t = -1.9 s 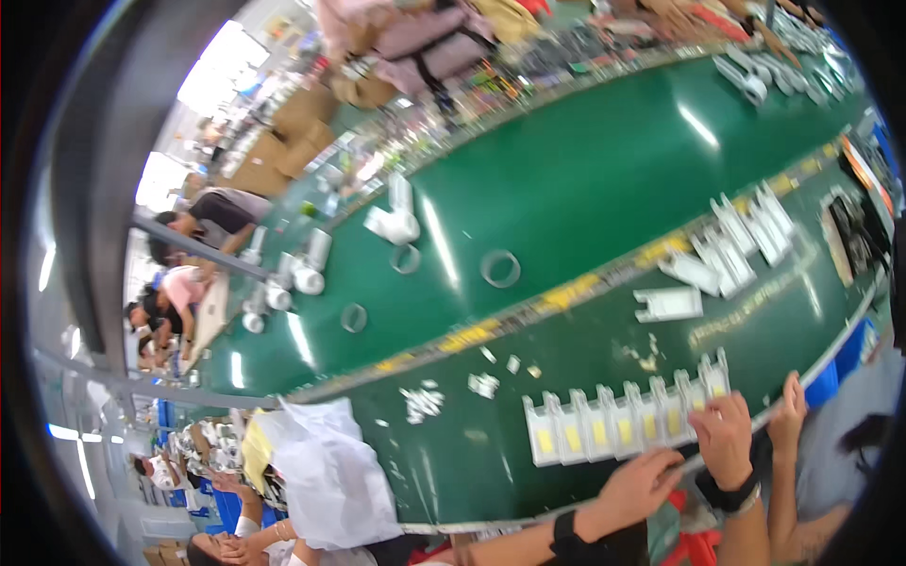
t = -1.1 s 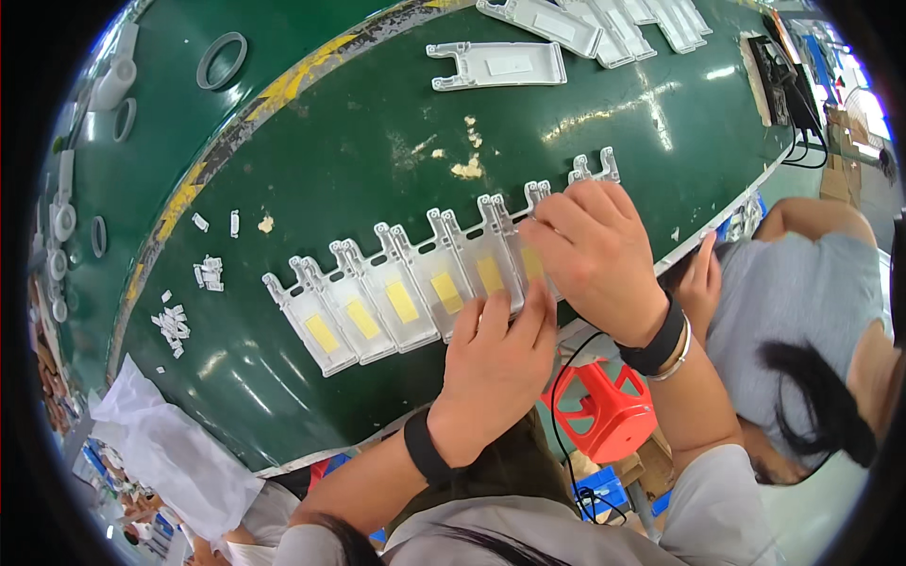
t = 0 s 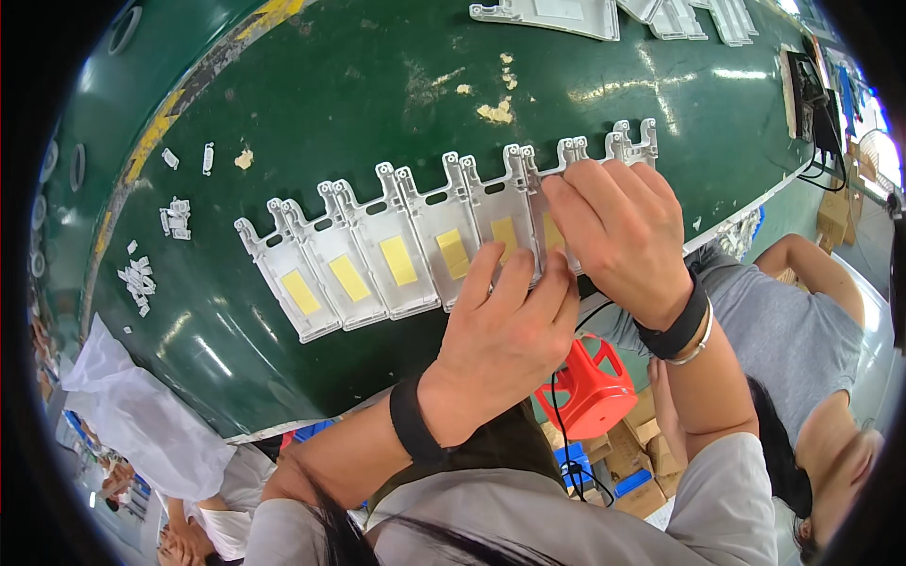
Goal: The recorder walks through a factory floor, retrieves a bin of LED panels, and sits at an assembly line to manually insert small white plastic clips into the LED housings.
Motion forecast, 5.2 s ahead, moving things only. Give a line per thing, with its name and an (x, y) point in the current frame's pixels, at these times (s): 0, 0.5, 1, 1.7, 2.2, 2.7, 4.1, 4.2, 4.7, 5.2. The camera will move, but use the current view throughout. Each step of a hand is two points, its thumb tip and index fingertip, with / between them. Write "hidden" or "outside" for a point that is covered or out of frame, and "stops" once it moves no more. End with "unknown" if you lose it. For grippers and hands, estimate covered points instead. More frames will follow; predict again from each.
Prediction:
small white plastic clip: (208, 158) (208, 158) (299, 222) (487, 338) hidden hidden hidden hidden hidden hidden
small white plastic clip: (170, 158) (170, 158) (170, 158) (170, 158) (170, 158) (170, 158) (170, 158) (170, 158) (248, 229) (403, 337)
left hand: (554, 299)/(558, 281) (517, 341)/(530, 307) (217, 172)/(206, 169) (459, 334)/(471, 321) (500, 309)/(504, 276) (503, 310)/(502, 292) (487, 349)/(486, 329) (378, 330)/(367, 306) (194, 162)/(182, 170) (413, 323)/(406, 298)
right hand: (570, 211)/(573, 200) (598, 245)/(578, 220) (581, 305)/(570, 287) (513, 349)/(487, 317) (528, 212)/(530, 207) (547, 234)/(525, 194) (569, 257)/(527, 225) (602, 267)/(583, 235) (579, 313)/(566, 297) (453, 351)/(434, 319)

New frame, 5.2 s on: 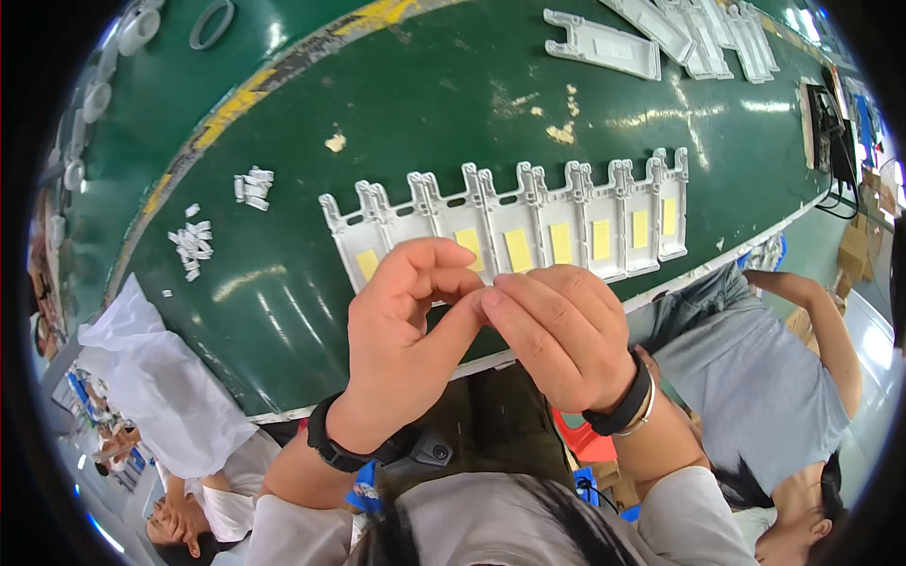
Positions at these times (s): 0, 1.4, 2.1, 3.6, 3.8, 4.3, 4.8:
small white plastic clip: (488, 287) (510, 211) hidden hidden hidden hidden hidden
small white plastic clip: hidden hidden hidden hidden (472, 231) (475, 206) hidden
left hand: (478, 293)/(475, 270) (517, 316)/(518, 285) (514, 319)/(516, 290) (474, 318)/(474, 293) (462, 303)/(470, 277) (476, 309)/(478, 280) (472, 307)/(479, 280)
right hand: (508, 324)/(500, 288) (541, 241)/(532, 214) (544, 253)/(527, 217) (527, 292)/(506, 255) (503, 243)/(487, 224) (499, 239)/(489, 222) (511, 254)/(500, 228)

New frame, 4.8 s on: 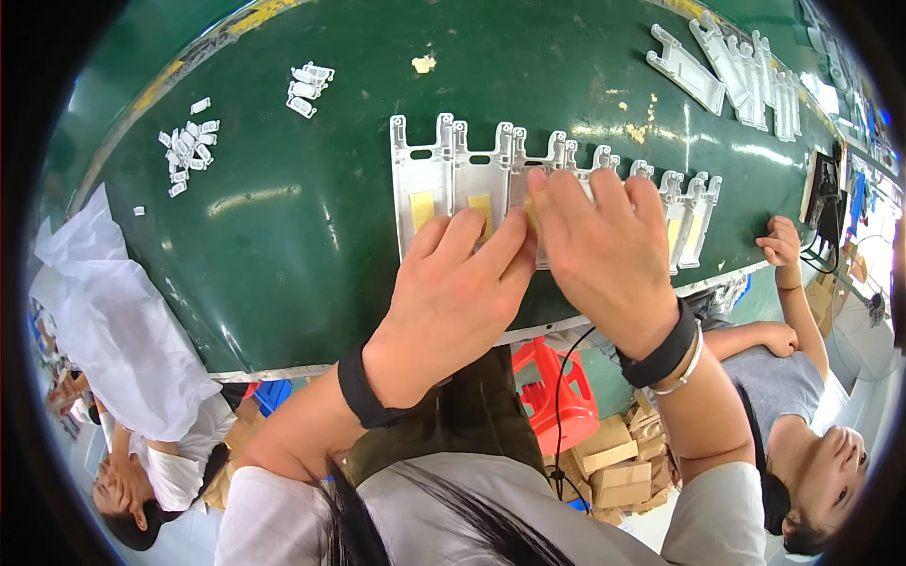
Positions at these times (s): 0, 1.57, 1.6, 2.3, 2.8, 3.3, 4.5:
small white plastic clip: hidden (460, 279) (460, 279) (486, 180) hidden hidden hidden
left hand: (505, 269)/(518, 240) (391, 221)/(394, 224) (439, 263)/(444, 264) (459, 274)/(472, 243) (454, 275)/(464, 251) (389, 214)/(388, 179) (267, 117)/(269, 99)
right hand: (557, 221)/(553, 192) (529, 324)/(529, 279) (508, 323)/(506, 269) (509, 197)/(499, 179) (506, 213)/(507, 203) (538, 219)/(514, 174) (475, 273)/(464, 239)

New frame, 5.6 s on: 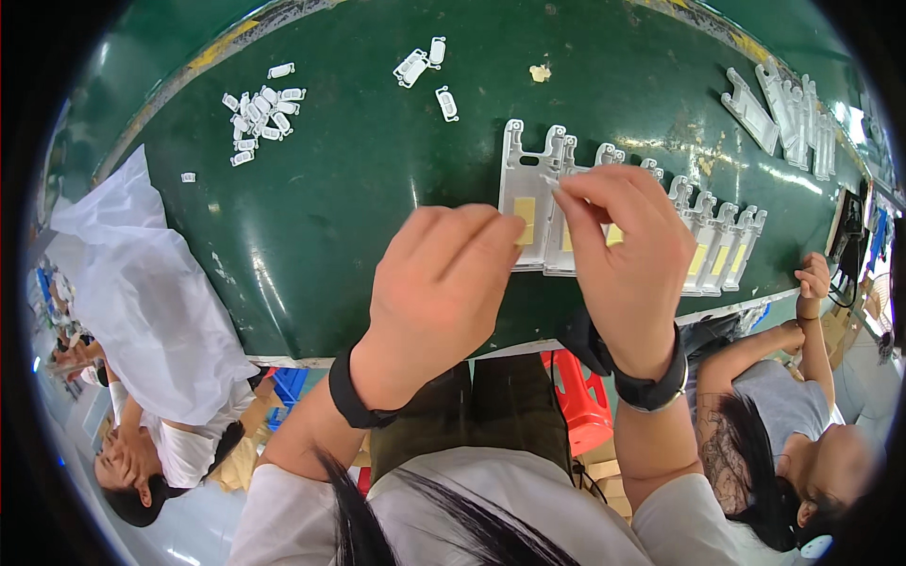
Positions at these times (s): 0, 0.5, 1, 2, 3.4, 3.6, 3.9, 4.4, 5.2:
white housing with yellow strip: (525, 201) (525, 201) (527, 189) (720, 173) hidden hidden hidden hidden hidden
white housing with yellow strip: (565, 219) (565, 219) (565, 219) (733, 181) hidden hidden hidden hidden hidden
white housing with yellow strip: (616, 210) (616, 210) (616, 210) (759, 191) hidden hidden hidden hidden hidden
white housing with yellow strip: (649, 225) (649, 225) (649, 225) (776, 198) hidden hidden hidden hidden hidden
white housing with yellow strip: (675, 239) (675, 239) (675, 239) (794, 204) hidden hidden hidden hidden hidden
white housing with yellow strip: (701, 250) (701, 250) (701, 250) (811, 213) hidden hidden hidden hidden hidden
white housing with yellow strip: (722, 253) (722, 253) (722, 253) (820, 213) hidden hidden hidden hidden hidden
white housing with yellow strip: (742, 252) (742, 252) (742, 252) (833, 215) hidden hidden hidden hidden hidden
small white plastic clip: (551, 183) (534, 162) hidden hidden hidden hidden hidden hidden hidden
translucent white plastic bag: (153, 294) (153, 294) (153, 294) (153, 294) (153, 294) (213, 347) (233, 357) (187, 418) (187, 418)
left hand: (495, 248)/(509, 220) (499, 266)/(516, 238) (489, 267)/(502, 246) (686, 235)/(695, 225) (352, 368)/(336, 346) (461, 366)/(460, 335) (254, 390)/(245, 370) (247, 308)/(241, 312) (244, 290)/(248, 274)
right hand: (571, 200)/(568, 190) (553, 198)/(547, 175) (552, 286)/(553, 244) (802, 304)/(800, 282) (279, 487)/(253, 487) (265, 399)/(247, 383) (237, 297)/(216, 262) (239, 263)/(209, 242) (254, 275)/(245, 242)

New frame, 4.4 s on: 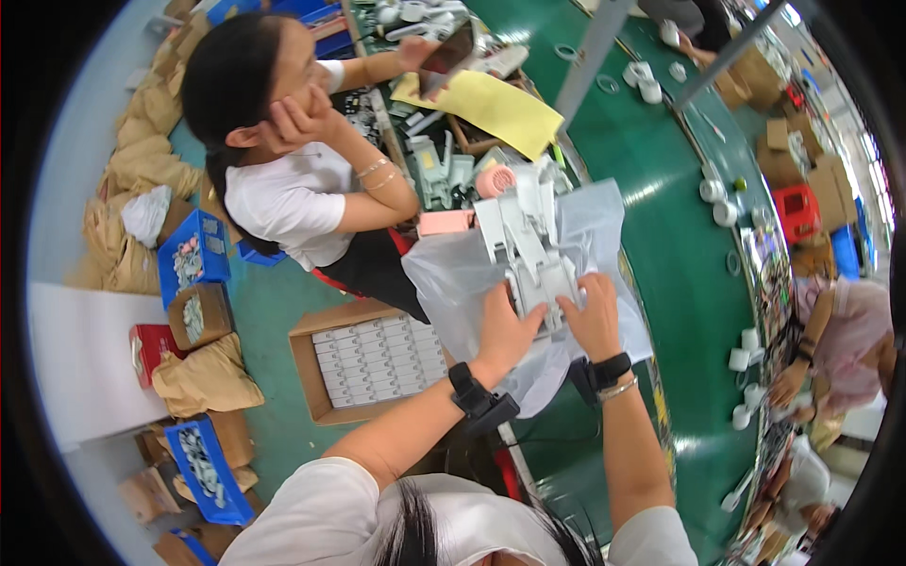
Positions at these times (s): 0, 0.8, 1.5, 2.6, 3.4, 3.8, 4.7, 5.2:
plain white plastic housing: (545, 283) (550, 288) (550, 273) (579, 275) (567, 411) (638, 435) (616, 475) (617, 483)
left hand: (543, 307)/(513, 282) (547, 300)/(540, 290) (534, 277)/(539, 275) (587, 270)/(588, 266) (556, 413)/(564, 393) (620, 436)/(640, 420) (563, 455)/(600, 456) (560, 449)/(593, 455)
right hand: (564, 298)/(582, 280) (559, 311)/(573, 300) (548, 300)/(558, 276) (579, 290)/(588, 264) (555, 417)/(583, 406) (619, 441)/(649, 433) (583, 485)/(597, 481) (579, 494)/(596, 489)

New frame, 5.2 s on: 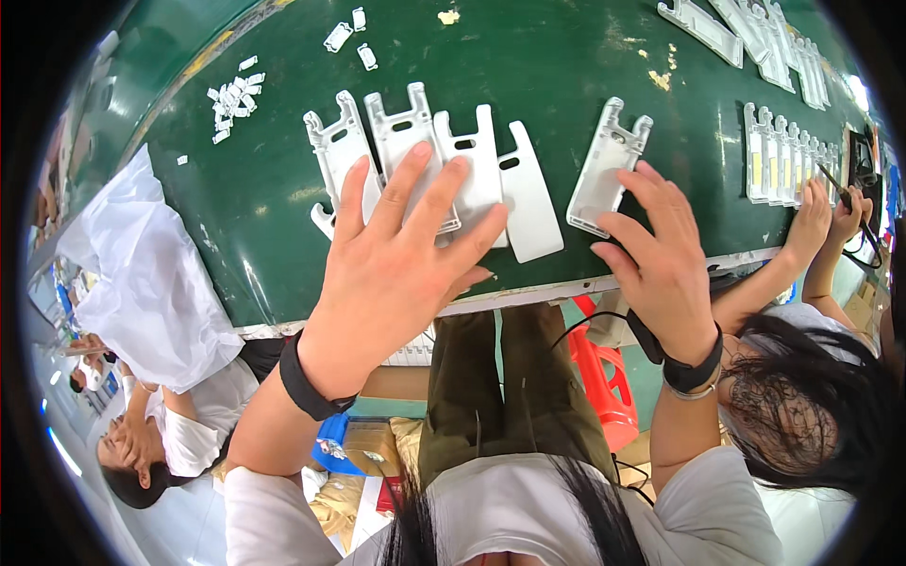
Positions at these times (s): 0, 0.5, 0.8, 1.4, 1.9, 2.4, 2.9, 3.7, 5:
plain white plastic housing: (609, 170) (631, 139) (631, 139) (631, 139) (633, 140) (626, 183) stops
plain white plastic housing: (528, 198) (529, 174) (532, 168) (571, 175) (578, 195) stops
plain white plastic housing: (474, 170) (479, 154) (481, 152) (427, 128) (502, 176) (525, 209) stops
plain white plastic housing: (408, 153) (411, 148) (409, 142) (364, 163) (364, 163) (364, 163) (476, 218) (499, 201) (499, 201)
plain white plastic housing: (344, 156) (344, 156) (344, 156) (344, 156) (344, 156) (344, 156) (344, 156) (268, 248) (337, 246)
plain white plastic housing: hidden hidden hidden hidden (374, 216) (374, 216) (428, 240) (456, 216) (451, 214)
plain white plastic housing: (324, 221) (324, 221) (324, 221) (324, 221) (324, 221) (352, 232) (375, 241) (384, 251) (386, 242)
left hand: (458, 279)/(494, 219) (488, 253)/(498, 181) (476, 239)/(509, 175) (475, 236)/(499, 203) (480, 264)/(500, 242) (406, 283)/(398, 251) (446, 328)/(431, 291) (290, 299)/(289, 298) (375, 300)/(360, 299)
right hand: (604, 248)/(604, 217) (533, 252)/(537, 199) (544, 229)/(547, 180) (601, 192)/(611, 150) (622, 232)/(627, 197) (542, 289)/(534, 261) (522, 293)/(516, 275) (481, 294)/(473, 282) (426, 316)/(404, 279)

